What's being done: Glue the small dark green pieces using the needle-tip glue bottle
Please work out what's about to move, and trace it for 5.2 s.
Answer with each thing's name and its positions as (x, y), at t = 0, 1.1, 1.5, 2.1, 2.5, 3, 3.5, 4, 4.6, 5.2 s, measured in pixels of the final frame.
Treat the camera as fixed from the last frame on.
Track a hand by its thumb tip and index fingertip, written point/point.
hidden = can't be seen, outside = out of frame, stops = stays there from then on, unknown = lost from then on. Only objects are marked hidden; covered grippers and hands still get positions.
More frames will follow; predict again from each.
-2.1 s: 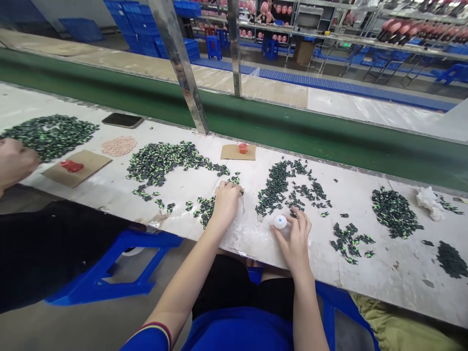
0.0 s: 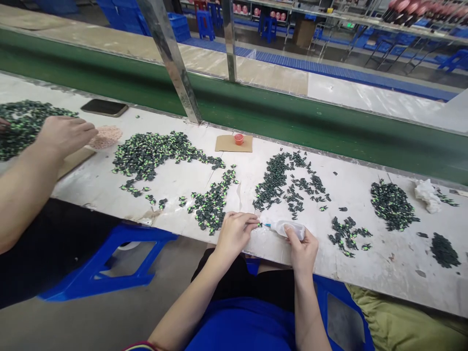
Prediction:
white glue bottle with blue needle tip: (290, 229) (276, 225) (273, 221) (273, 221) (273, 221) (273, 221) (273, 221) (273, 221) (296, 236) (303, 235)
small dark piece with lime markings: (260, 224) (256, 230) (257, 231) (266, 232) (267, 236) (269, 238) (270, 244) hidden hidden hidden
small dark green piece: hidden (304, 231) (301, 230) (282, 233) (272, 236) (271, 239) (273, 244) hidden hidden hidden
small dark piece with lime markings: hidden hidden hidden hidden hidden hidden hidden (234, 182) (261, 220) (258, 230)
left hand: (254, 223)/(259, 223) (253, 231)/(255, 230) (253, 229)/(258, 232) (261, 234)/(268, 233) (261, 236)/(270, 236) (265, 241)/(274, 240) (268, 248)/(276, 242) (231, 186)/(238, 183) (253, 215)/(265, 223) (256, 234)/(259, 229)
right hand: (287, 226)/(287, 234) (265, 227)/(273, 213) (306, 228)/(297, 228) (285, 235)/(281, 231) (273, 239)/(269, 235) (272, 243)/(272, 236) (276, 247)/(277, 237) (286, 229)/(296, 215) (283, 239)/(290, 232) (298, 227)/(294, 228)

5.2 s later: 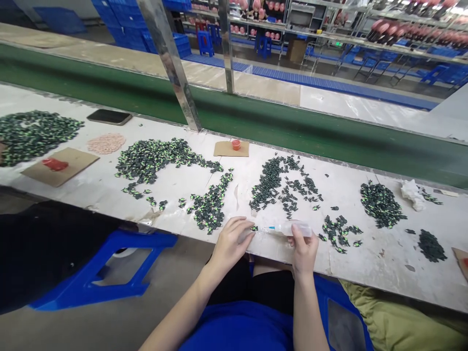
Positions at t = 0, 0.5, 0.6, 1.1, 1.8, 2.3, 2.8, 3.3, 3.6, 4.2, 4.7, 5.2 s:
white glue bottle with blue needle tip: (295, 229) (283, 225) (282, 224) (282, 225) (282, 226) (279, 218) (269, 215) stops
small dark piece with lime markings: (254, 228) (256, 228) (257, 228) (257, 228) (257, 228) (256, 230) (257, 231) (257, 231) (259, 233) (270, 234) (267, 234) (267, 239)
small dark green piece: hidden hidden hidden hidden hidden hidden hidden (310, 199) (320, 213) (273, 235) (270, 234) (270, 239)
left hand: (252, 232)/(256, 226) (254, 229)/(256, 228) (253, 229)/(256, 228) (253, 229)/(256, 229) (253, 229)/(256, 229) (254, 230)/(257, 230) (254, 233)/(256, 231) (254, 233)/(257, 229) (255, 234)/(259, 235) (263, 236)/(275, 235) (265, 237)/(273, 235) (263, 242)/(269, 240)
right hand: (292, 224)/(288, 225) (279, 218)/(279, 228) (279, 218)/(278, 228) (279, 218)/(278, 229) (279, 218)/(280, 229) (270, 222)/(286, 221) (319, 206)/(313, 203) (306, 198)/(308, 201) (323, 213)/(320, 214) (276, 236)/(273, 237) (271, 238)/(270, 243) (270, 243)/(276, 222)

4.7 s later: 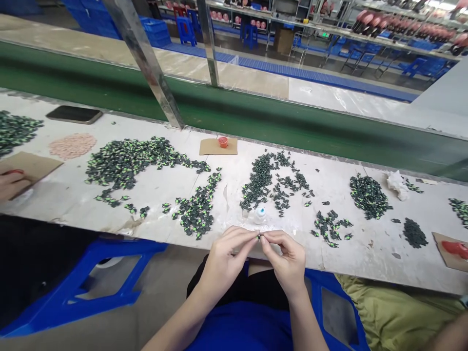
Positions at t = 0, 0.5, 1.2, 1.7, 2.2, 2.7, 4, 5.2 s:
white glue bottle with blue needle tip: (260, 214) (260, 214) (260, 214) (261, 214) (287, 225) (278, 225) (277, 226) (267, 221)
small dark piece with lime markings: (259, 236) (259, 241) (299, 226) hidden hidden hidden hidden hidden
small dark green piece: (261, 235) (262, 240) (301, 226) hidden hidden hidden hidden hidden
small dark piece with lime markings: hidden hidden hidden hidden (245, 217) (249, 225) stops
left hand: (256, 240)/(265, 236) (255, 244)/(261, 242) (226, 217)/(229, 207) (212, 195)/(217, 199) (239, 217)/(244, 219) (246, 226)/(249, 223) stops
right hand: (263, 240)/(262, 244) (262, 244)/(267, 223) (302, 231)/(301, 228) (251, 218)/(257, 210) (287, 224)/(287, 224) (275, 220)/(277, 228) (274, 220)/(276, 229) (258, 227)/(274, 220)

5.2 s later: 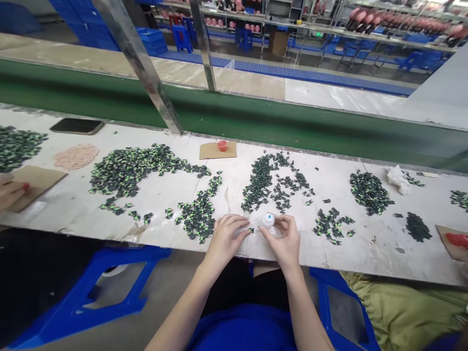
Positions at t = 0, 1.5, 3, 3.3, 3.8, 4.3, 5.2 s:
white glue bottle with blue needle tip: (268, 222) (265, 222) (265, 222) (265, 222) (265, 222) (275, 228) (279, 230)
small dark piece with lime markings: (252, 230) (261, 232) (262, 236) (264, 238) hidden hidden hidden
small dark green piece: hidden (263, 229) (265, 237) (267, 239) hidden hidden hidden
small dark piece with lime markings: hidden hidden hidden hidden hidden (225, 187) (249, 230)
left hand: (249, 230)/(251, 226) (257, 233)/(262, 229) (258, 238)/(263, 237) (261, 241)/(267, 239) (202, 184)/(204, 184) (215, 191)/(228, 189) (244, 231)/(249, 229)
right hand: (260, 228)/(275, 221) (268, 233)/(261, 229) (267, 241)/(265, 243) (267, 243)/(267, 245) (298, 227)/(306, 215) (264, 229)/(270, 221) (277, 223)/(280, 237)

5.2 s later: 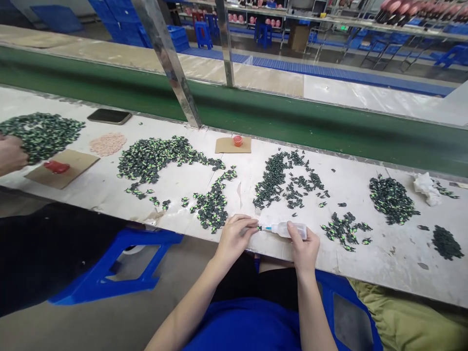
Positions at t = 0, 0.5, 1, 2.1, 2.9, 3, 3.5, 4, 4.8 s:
white glue bottle with blue needle tip: (291, 230) (287, 230) (288, 230) (272, 215) (267, 211) stops
small dark piece with lime markings: (260, 227) (259, 227) (260, 228) (259, 228) (267, 228) (270, 229) (271, 229) (274, 236) (280, 247)
small dark green piece: hidden hidden hidden hidden (282, 221) (274, 227) (274, 229) (277, 237) (282, 247)
left hand: (255, 228)/(259, 225) (255, 227)/(258, 225) (255, 227)/(259, 226) (255, 227)/(260, 228) (263, 232)/(268, 228) (264, 232)/(271, 228) (270, 233)/(274, 231) (273, 238)/(279, 237) (274, 245)/(287, 247)
right hand: (289, 222)/(290, 237) (285, 222)/(287, 238) (285, 222)/(289, 239) (261, 219)/(275, 213) (285, 220)/(283, 222) (278, 227)/(275, 228) (273, 231)/(276, 225) (278, 239)/(279, 225) (276, 248)/(278, 238)

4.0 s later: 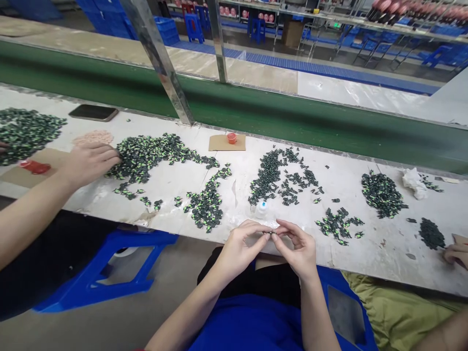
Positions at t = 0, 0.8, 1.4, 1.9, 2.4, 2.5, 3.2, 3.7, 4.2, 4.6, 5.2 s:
white glue bottle with blue needle tip: (262, 209) (262, 209) (262, 209) (286, 217) (291, 224) (288, 224) (287, 223) (287, 224) (288, 225) (281, 219) (269, 215)
small dark piece with lime markings: (270, 233) (275, 243) hidden hidden hidden hidden hidden hidden hidden hidden hidden
small dark green piece: (272, 233) (277, 243) hidden hidden hidden hidden hidden hidden hidden hidden hidden
small dark piece with lime markings: hidden hidden hidden (253, 213) (260, 227) (261, 226) (260, 226) (261, 226) (261, 226) (258, 225) (259, 230)
left hand: (269, 235)/(274, 233) (270, 242)/(283, 243) (220, 183)/(220, 184) (250, 215)/(252, 214) (257, 228)/(259, 223) (257, 228)/(258, 223) (257, 227)/(257, 225) (257, 227)/(257, 225) (257, 227)/(257, 225) (258, 229)/(260, 225) (254, 231)/(258, 231)
right hand: (273, 235)/(274, 222) (272, 244)/(274, 234) (267, 218)/(277, 204) (277, 223)/(286, 221) (289, 220)/(291, 226) (287, 220)/(290, 226) (286, 219)/(288, 226) (286, 220)/(288, 226) (287, 220)/(290, 227) (272, 222)/(286, 219) (297, 204)/(296, 203)

